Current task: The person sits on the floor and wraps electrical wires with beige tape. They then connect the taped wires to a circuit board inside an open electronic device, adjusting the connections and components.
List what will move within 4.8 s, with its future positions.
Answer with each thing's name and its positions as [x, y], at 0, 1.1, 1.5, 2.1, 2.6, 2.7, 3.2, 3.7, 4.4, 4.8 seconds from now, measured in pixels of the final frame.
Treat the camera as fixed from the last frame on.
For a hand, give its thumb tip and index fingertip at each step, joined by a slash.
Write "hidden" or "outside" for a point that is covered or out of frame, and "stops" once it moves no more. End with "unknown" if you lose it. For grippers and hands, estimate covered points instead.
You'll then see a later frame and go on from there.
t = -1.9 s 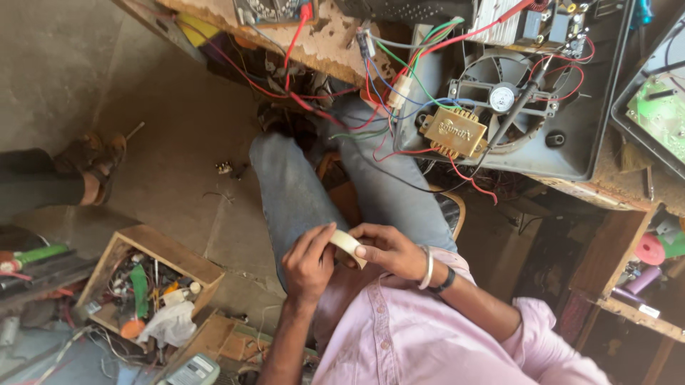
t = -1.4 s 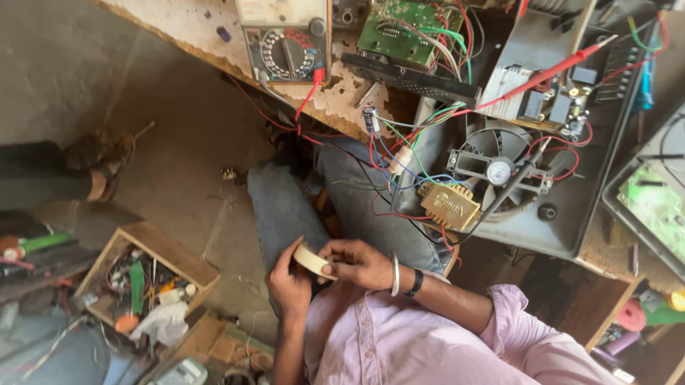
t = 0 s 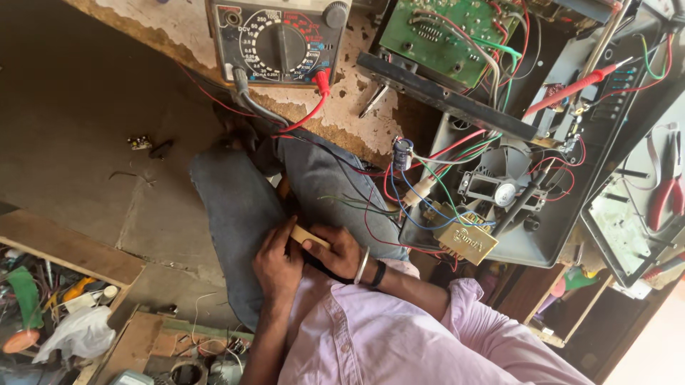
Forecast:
beige masking tape roll: [309, 240] [313, 238] [308, 241] [292, 229] [302, 228] [304, 228] [299, 226] [308, 233] [322, 261] [343, 288]
left hand: [290, 238]/[292, 215] [295, 243]/[290, 222] [289, 234]/[288, 221] [279, 237]/[270, 214] [291, 231]/[284, 209] [293, 230]/[287, 209] [293, 222]/[291, 201] [291, 233]/[295, 214] [307, 259]/[310, 227] [347, 201]/[341, 165]
right hand: [303, 243]/[307, 241] [324, 224]/[315, 229] [320, 224]/[309, 231] [288, 219]/[295, 215] [304, 220]/[293, 222] [302, 222]/[293, 219] [318, 238]/[308, 241] [304, 225]/[295, 216] [318, 262]/[319, 264] [359, 305]/[364, 298]

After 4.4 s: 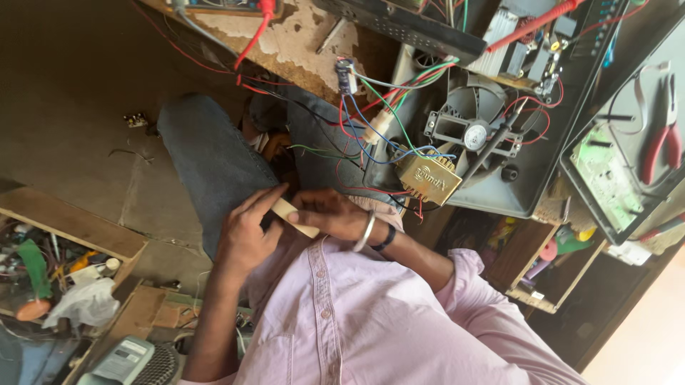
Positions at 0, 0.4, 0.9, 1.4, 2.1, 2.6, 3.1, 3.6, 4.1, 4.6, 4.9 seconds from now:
beige masking tape roll: [295, 218] [311, 244] [309, 237] [310, 238] [297, 220] [308, 141] [309, 134] [313, 138] [322, 114] [316, 133] [323, 149]
black capacitor with attached colored wires: [346, 76] [346, 76] [387, 24] [401, 49] [355, 51] stops
left hand: [278, 216]/[283, 181] [318, 151]/[314, 111] [362, 121]/[355, 113] [360, 133]/[357, 125] [280, 206]/[267, 189] [290, 182]/[274, 169] [278, 165]/[271, 168] [228, 173]/[213, 167] [298, 166]/[281, 157] [258, 132]/[238, 127] [269, 189]/[251, 152]
right hand: [290, 219]/[292, 223] [326, 261]/[333, 256] [325, 257]/[328, 253] [322, 253]/[317, 252] [335, 242]/[314, 238] [310, 197]/[294, 162] [297, 190]/[284, 149] [307, 189]/[304, 169] [312, 167]/[301, 141] [321, 191]/[322, 165] [340, 198]/[340, 176]

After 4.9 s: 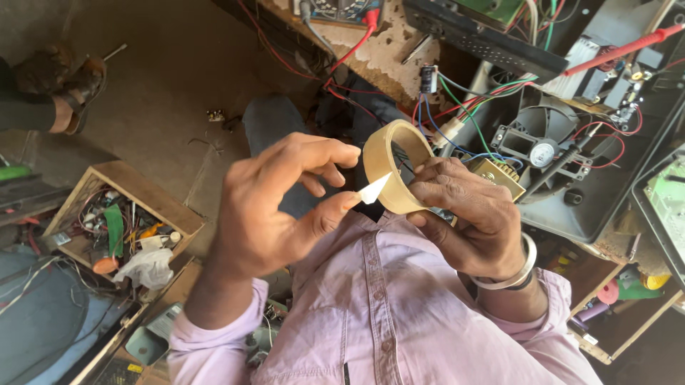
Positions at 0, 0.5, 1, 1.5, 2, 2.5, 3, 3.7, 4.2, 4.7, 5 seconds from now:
beige masking tape roll: [399, 167] [439, 137] [447, 140] [445, 140] [446, 141] [434, 146] [424, 153] [419, 167] [447, 155] [452, 141] [466, 144]
left hand: [346, 198]/[337, 163] [401, 170]/[392, 157] [395, 168]/[392, 159] [394, 171]/[397, 150] [396, 170]/[389, 160] [383, 165]/[377, 161] [403, 194]/[393, 144] [370, 175]/[361, 168] [382, 185]/[376, 154] [391, 167]/[377, 127] [426, 177]/[400, 129]
right hand: [405, 214]/[409, 194] [409, 183]/[423, 166] [407, 190]/[421, 168] [408, 185]/[426, 162] [405, 188]/[414, 164] [404, 195]/[419, 174] [403, 209]/[421, 183] [421, 220]/[428, 194] [456, 201]/[461, 181] [452, 189]/[457, 167] [445, 187]/[446, 176]

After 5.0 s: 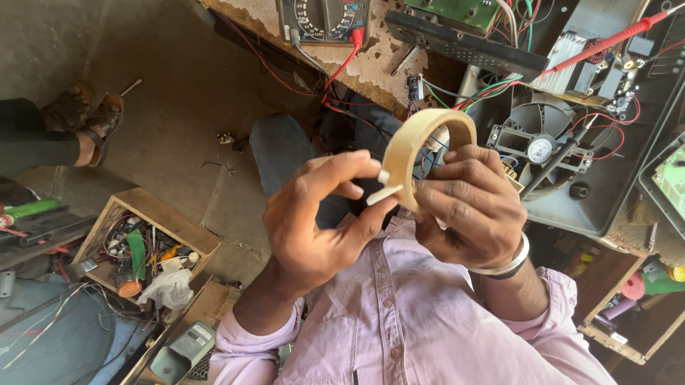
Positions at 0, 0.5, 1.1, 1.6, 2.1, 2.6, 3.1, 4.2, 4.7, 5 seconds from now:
beige masking tape roll: [429, 158] [420, 176] [408, 191] [437, 200] [468, 212] [490, 219] [610, 166] [549, 135] [535, 133] [535, 133]
black capacitor with attached colored wires: [415, 87] [415, 87] [415, 87] [415, 87] [415, 87] [415, 87] [401, 91] [458, 153] [460, 144] [471, 119]
left hand: [394, 193]/[360, 152] [376, 209]/[375, 197] [348, 187]/[351, 179] [338, 184]/[342, 181] [344, 192]/[348, 193] [388, 231]/[414, 179] [411, 101]/[400, 80] [448, 172]/[478, 76] [451, 156]/[469, 123] [455, 131]/[464, 100]
right hand: [420, 199]/[418, 189] [418, 213]/[411, 208] [445, 233]/[423, 210] [483, 224]/[453, 221] [511, 239]/[490, 241] [501, 274]/[489, 246] [559, 231]/[593, 191] [527, 174]/[518, 169] [521, 178]/[513, 168] [497, 176]/[514, 165]

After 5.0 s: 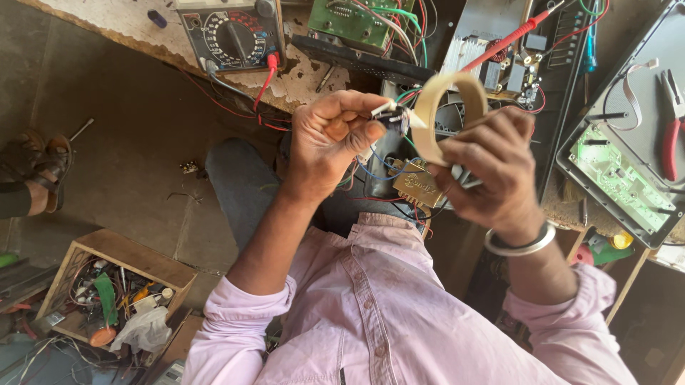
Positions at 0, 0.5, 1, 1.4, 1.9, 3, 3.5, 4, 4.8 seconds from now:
beige masking tape roll: [449, 120] [428, 174] [461, 148] [456, 79] [459, 87] [453, 169] [448, 177] [479, 103] [478, 109]
black capacitor with attached colored wires: [393, 118] [410, 127] [416, 135] [421, 139] [427, 118] [437, 122] [451, 125] [447, 122] [440, 117]
left hand: [379, 130]/[381, 102] [398, 140]/[397, 114] [414, 144]/[416, 133] [404, 145]/[409, 128] [418, 141]/[401, 86] [430, 139]/[433, 117] [432, 134]/[438, 122] [430, 142]/[438, 131] [434, 134]/[429, 102]
right hand: [429, 164]/[439, 152] [414, 208]/[428, 195] [465, 206]/[462, 122] [450, 127]/[455, 101] [429, 136]/[467, 122] [424, 199]/[447, 198] [421, 215]/[432, 203] [510, 149]/[449, 75] [452, 161]/[481, 151]

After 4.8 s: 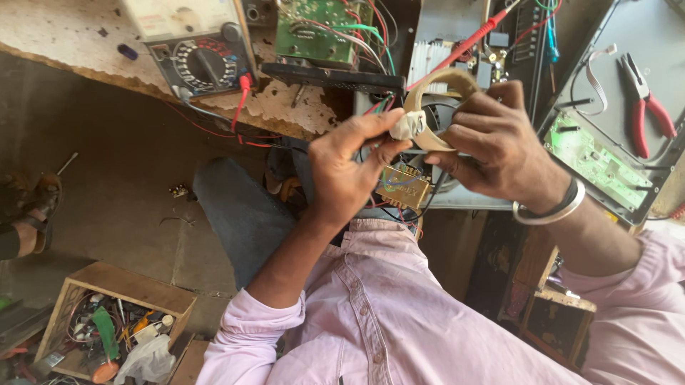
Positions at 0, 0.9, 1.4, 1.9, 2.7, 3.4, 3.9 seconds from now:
beige masking tape roll: [443, 111] [442, 157] [496, 143] [440, 100] [435, 140] [394, 202] [350, 217]
black capacitor with attached colored wires: [408, 125] [362, 102] [363, 111] [398, 139] [377, 118] [332, 128] [332, 128]
left hand: [406, 142]/[395, 113] [367, 122]/[349, 113] [381, 141]/[367, 90] [406, 156]/[377, 85] [378, 131]/[370, 98] [369, 246]/[362, 228] [371, 259]/[367, 244]
right hand: [427, 164]/[453, 150] [442, 190]/[450, 182] [526, 161]/[516, 147] [422, 144]/[409, 117] [420, 160]/[417, 116] [451, 228]/[443, 177] [393, 268]/[398, 224]

